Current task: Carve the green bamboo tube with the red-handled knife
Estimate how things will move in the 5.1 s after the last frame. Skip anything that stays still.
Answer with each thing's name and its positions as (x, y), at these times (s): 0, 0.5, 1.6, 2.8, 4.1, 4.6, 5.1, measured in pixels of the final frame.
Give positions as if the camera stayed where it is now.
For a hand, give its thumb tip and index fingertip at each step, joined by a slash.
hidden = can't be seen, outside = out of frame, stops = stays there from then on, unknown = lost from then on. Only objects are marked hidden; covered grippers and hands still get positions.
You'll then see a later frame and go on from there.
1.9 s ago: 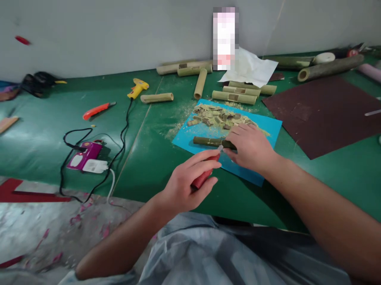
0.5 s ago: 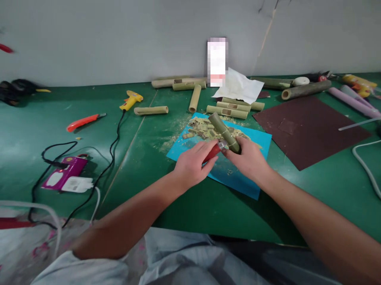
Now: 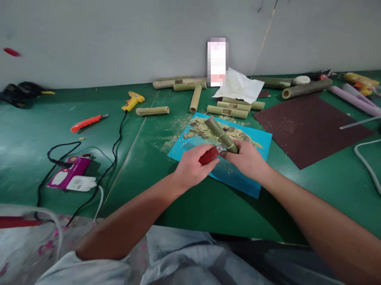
green bamboo tube: (222, 135) (223, 133) (216, 139) (219, 137) (214, 139) (215, 141) (215, 144)
red-handled carving knife: (211, 154) (211, 153) (200, 145) (198, 143) (197, 144) (193, 145) (196, 146)
left hand: (216, 159)/(216, 149) (221, 159)/(219, 154) (209, 146)/(200, 155) (208, 142)/(206, 148) (212, 145)/(198, 153) (207, 145)/(203, 151) (213, 150)/(208, 155)
right hand: (221, 153)/(228, 155) (218, 152)/(228, 154) (221, 153)/(224, 150) (216, 147)/(225, 154) (216, 159)/(216, 151) (216, 160)/(219, 154) (213, 154)/(216, 155)

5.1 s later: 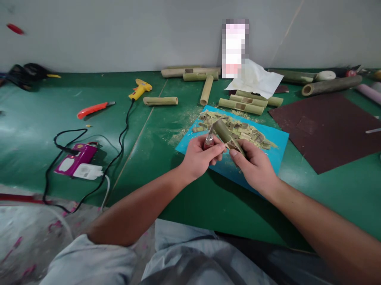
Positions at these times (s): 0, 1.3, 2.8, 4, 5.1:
green bamboo tube: (229, 141) (238, 135) (249, 146) (266, 142) (271, 136)
red-handled carving knife: (209, 142) (199, 134) (217, 143) (217, 143) (232, 149)
left hand: (227, 148)/(220, 152) (214, 133)/(208, 144) (225, 150)/(230, 133) (212, 149)/(221, 135) (227, 154)/(236, 141)
right hand: (227, 152)/(228, 152) (238, 141)/(235, 143) (248, 136)/(245, 130) (279, 122)/(271, 125) (283, 106)/(283, 105)

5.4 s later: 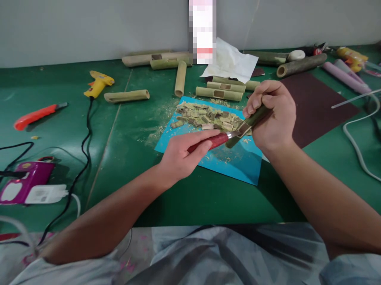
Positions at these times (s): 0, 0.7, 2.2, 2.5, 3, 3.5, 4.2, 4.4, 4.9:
green bamboo tube: (249, 123) (246, 123) (231, 129) (233, 128) (233, 130) (233, 128) (235, 127) (234, 130) (235, 130)
red-handled carving knife: (215, 141) (212, 141) (219, 160) (203, 144) (202, 140) (203, 142) (207, 147) (208, 148) (212, 151)
left hand: (212, 142)/(219, 133) (218, 143)/(220, 133) (222, 158)/(230, 152) (213, 144)/(219, 139) (209, 145)/(210, 136) (212, 140)/(205, 141) (213, 150)/(213, 143) (214, 151)/(215, 145) (219, 157)/(222, 144)
right hand: (262, 90)/(261, 92) (254, 101)/(244, 105) (234, 109)/(224, 113) (237, 109)/(226, 111) (237, 111)/(228, 113) (235, 116)/(226, 116) (231, 114)/(225, 105) (228, 110)/(225, 115) (226, 102)/(232, 107)

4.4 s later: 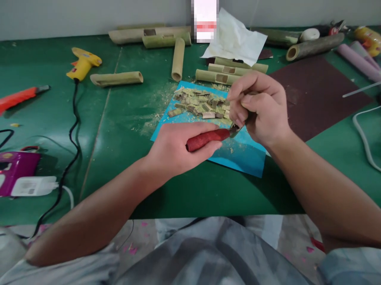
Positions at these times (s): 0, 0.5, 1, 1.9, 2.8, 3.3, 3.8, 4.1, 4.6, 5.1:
green bamboo tube: (243, 117) (244, 118) (243, 118) (244, 116) (244, 118) (244, 121) (245, 120) (244, 121) (240, 126) (240, 127)
red-handled carving knife: (211, 139) (215, 142) (208, 133) (209, 138) (208, 134) (209, 136) (210, 136) (218, 156) (215, 155) (214, 151)
left hand: (217, 141)/(218, 135) (223, 149)/(226, 134) (212, 132)/(215, 126) (207, 145)/(215, 136) (204, 144)/(210, 135) (215, 138)/(213, 127) (219, 143)/(221, 129) (218, 157)/(230, 151) (214, 160)/(225, 147) (214, 159)/(222, 143)
right hand: (237, 92)/(233, 98) (234, 84)/(241, 89) (243, 75)/(244, 87) (246, 74)/(245, 83) (237, 80)/(235, 92) (233, 99)/(230, 99) (235, 100)/(232, 96) (236, 99)/(233, 99) (236, 100)/(230, 106) (234, 102)/(228, 109)

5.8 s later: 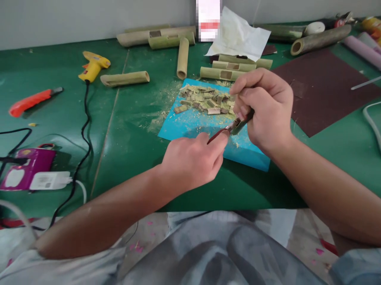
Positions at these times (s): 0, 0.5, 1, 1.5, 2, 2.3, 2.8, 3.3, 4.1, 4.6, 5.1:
green bamboo tube: (245, 118) (246, 116) (244, 117) (255, 109) (258, 110) (254, 115) (253, 115) (253, 106) (251, 112) (251, 116) (255, 109)
red-handled carving knife: (218, 135) (220, 133) (217, 131) (223, 123) (226, 121) (226, 122) (226, 121) (222, 117) (225, 119) (225, 122) (224, 125)
left hand: (218, 148)/(225, 134) (220, 146)/(228, 131) (215, 141)/(223, 130) (223, 136)/(227, 124) (225, 135)/(231, 121) (224, 135)/(232, 121) (224, 136)/(233, 121) (222, 130)/(229, 116) (221, 132)/(228, 115) (221, 133)/(231, 117) (222, 135)/(228, 120)
right hand: (234, 87)/(237, 93) (237, 72)/(240, 92) (236, 89)/(243, 95) (264, 86)/(275, 80) (279, 77)/(294, 71) (270, 79)/(284, 75) (267, 82)/(280, 76) (272, 69)/(277, 63) (265, 77)/(274, 72) (258, 84)/(266, 77) (271, 73)/(279, 69)

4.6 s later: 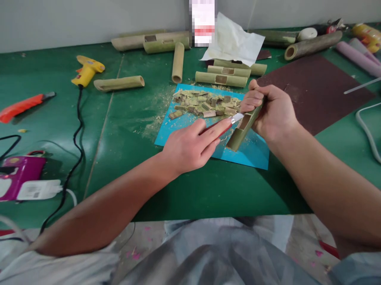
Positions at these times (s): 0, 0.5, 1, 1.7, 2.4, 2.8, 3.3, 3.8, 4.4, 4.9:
green bamboo tube: (246, 121) (250, 115) (250, 120) (247, 124) (255, 118) (257, 117) (256, 118) (254, 118) (261, 110) (238, 119)
red-handled carving knife: (220, 127) (219, 130) (222, 133) (222, 134) (219, 143) (221, 139) (222, 136) (220, 138) (205, 112) (205, 113)
left hand: (216, 139)/(226, 123) (217, 141)/(223, 126) (219, 143)/(227, 128) (218, 142)/(227, 124) (216, 148)/(225, 132) (218, 146)/(227, 130) (219, 144)/(230, 129) (216, 146)/(227, 129) (203, 124)/(211, 99) (222, 135)/(211, 94)
right hand: (252, 90)/(260, 83) (264, 79)/(272, 76) (261, 86)/(275, 81) (260, 90)/(270, 82) (274, 86)/(282, 79) (267, 91)/(269, 85) (257, 97)/(261, 91) (253, 91)/(266, 94) (285, 84)/(297, 79) (265, 91)/(258, 90)

